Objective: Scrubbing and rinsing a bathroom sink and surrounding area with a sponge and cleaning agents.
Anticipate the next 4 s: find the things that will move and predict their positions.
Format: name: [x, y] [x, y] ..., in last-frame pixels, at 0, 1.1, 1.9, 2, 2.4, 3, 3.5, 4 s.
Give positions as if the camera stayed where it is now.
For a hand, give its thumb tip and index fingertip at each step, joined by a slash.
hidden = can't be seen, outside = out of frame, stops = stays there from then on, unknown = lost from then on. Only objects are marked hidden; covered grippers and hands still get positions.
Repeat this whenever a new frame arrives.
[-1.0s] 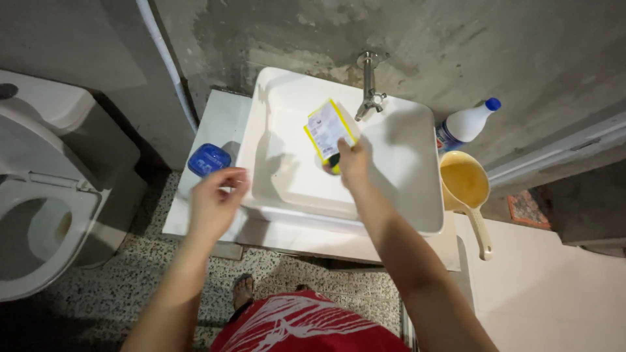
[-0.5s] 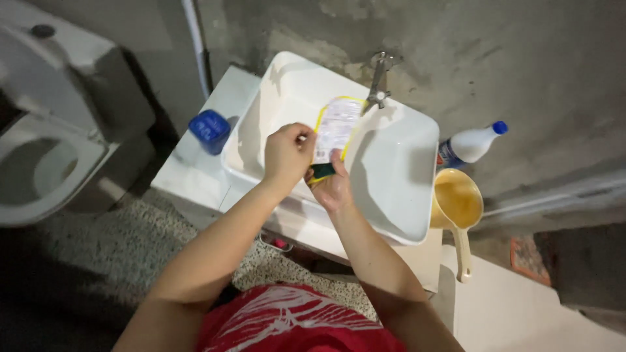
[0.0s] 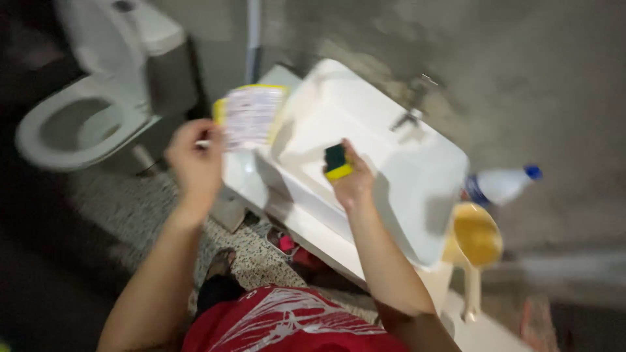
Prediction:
yellow and white sponge wrapper: [250, 117] outside hidden hidden hidden hidden hidden hidden
yellow and green sponge: [337, 161] [335, 112] [316, 181] [319, 191] [358, 208] [359, 218] [364, 207] [397, 160]
left hand: [221, 132]/[217, 129] outside [324, 181]/[322, 180] [327, 181]/[322, 186] [359, 199]/[360, 194] [356, 216]/[358, 202] [355, 194]/[356, 182] [317, 138]/[314, 128]
right hand: [353, 150]/[341, 140] [351, 101]/[337, 103] [419, 228]/[411, 227] [416, 229]/[407, 229] [394, 206]/[383, 208] [402, 223]/[395, 223] [372, 202]/[372, 199] [390, 157]/[395, 156]

